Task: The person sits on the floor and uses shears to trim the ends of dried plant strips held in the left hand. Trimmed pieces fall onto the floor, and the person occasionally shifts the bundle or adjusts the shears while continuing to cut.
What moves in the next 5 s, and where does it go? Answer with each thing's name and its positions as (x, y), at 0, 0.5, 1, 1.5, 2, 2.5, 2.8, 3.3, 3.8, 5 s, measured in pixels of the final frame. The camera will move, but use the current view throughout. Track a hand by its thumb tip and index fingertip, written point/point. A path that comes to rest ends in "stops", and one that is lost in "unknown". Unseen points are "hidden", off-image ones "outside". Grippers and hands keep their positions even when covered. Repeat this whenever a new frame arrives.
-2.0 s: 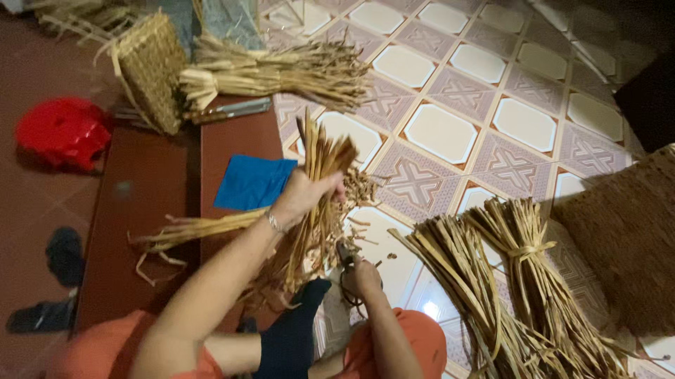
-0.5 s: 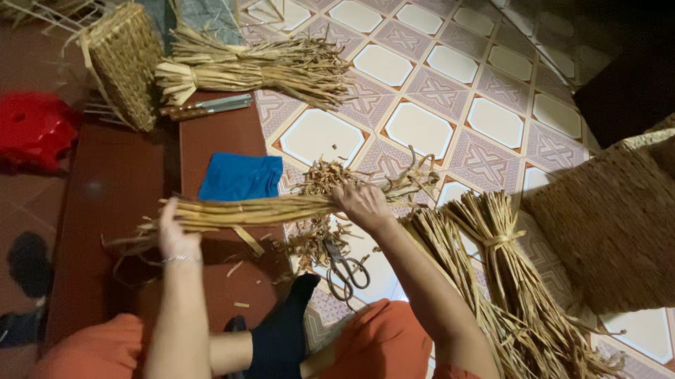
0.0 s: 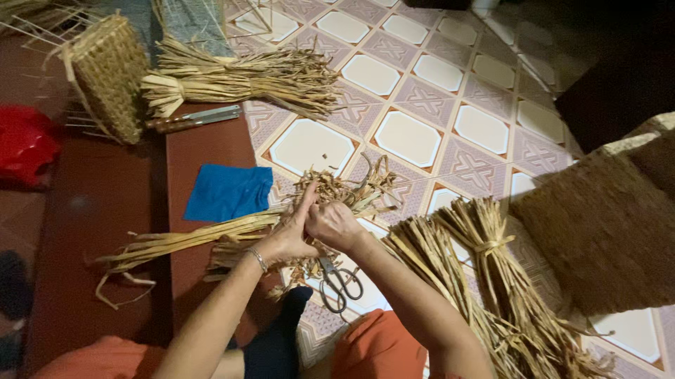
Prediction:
black metal shears: (336, 281) (336, 281) (336, 281) (332, 279) (356, 245) (357, 237) (351, 247) (354, 238) (369, 243) (380, 252)
loose bunch of dried plant strips: (322, 216) (323, 222) (278, 200) (275, 198) (285, 204) (281, 211) (270, 204) (259, 211) (256, 209) (256, 217)
left hand: (322, 253)/(308, 179) (312, 240)/(313, 236) (289, 194)/(296, 203) (288, 198)/(286, 205) (290, 212)/(287, 220) (287, 221)/(285, 223) (266, 217)/(267, 217) (244, 225)/(248, 226) (240, 221)/(249, 216) (247, 229)/(254, 229)
right hand: (315, 220)/(319, 217) (401, 182)/(401, 188) (350, 268)/(358, 255) (326, 280)/(340, 274) (359, 244)/(348, 230) (360, 239)/(347, 235) (366, 237)/(337, 232) (374, 231)/(330, 223) (379, 238)/(350, 231) (400, 241)/(368, 235)

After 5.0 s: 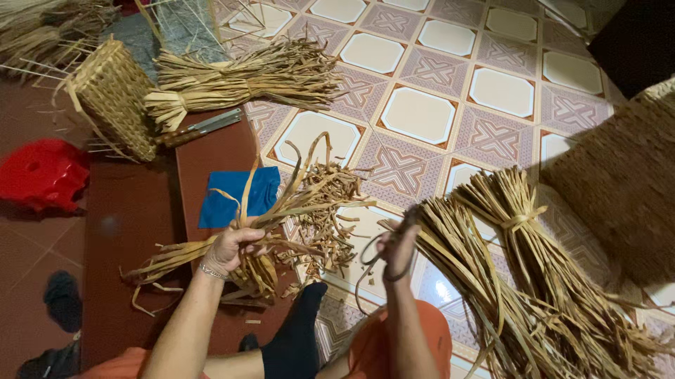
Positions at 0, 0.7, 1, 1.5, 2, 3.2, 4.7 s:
black metal shears: (395, 240) (386, 221) (402, 219) (383, 227) (383, 218) (381, 217) (360, 226)
loose bunch of dried plant strips: (268, 218) (300, 239) (298, 236) (311, 239) (316, 232) (319, 245) (295, 214)
left hand: (261, 231)/(268, 230) (291, 252)/(297, 249) (293, 247)/(295, 247) (312, 250)/(312, 246) (319, 245)/(314, 249) (323, 251)/(325, 235) (290, 216)/(298, 213)
right hand: (419, 226)/(385, 222) (416, 198)/(361, 208) (425, 202)/(382, 209) (366, 228)/(380, 210) (373, 231)/(382, 219) (369, 210)/(372, 213) (344, 233)/(359, 213)

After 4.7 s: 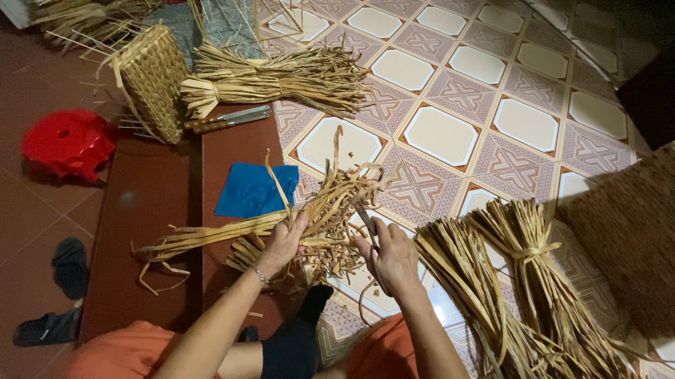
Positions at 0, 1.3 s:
black metal shears: (372, 236) (361, 247)
left hand: (303, 216)/(311, 214) (316, 232)/(316, 223)
right hand: (356, 240)/(373, 223) (353, 246)/(352, 239)

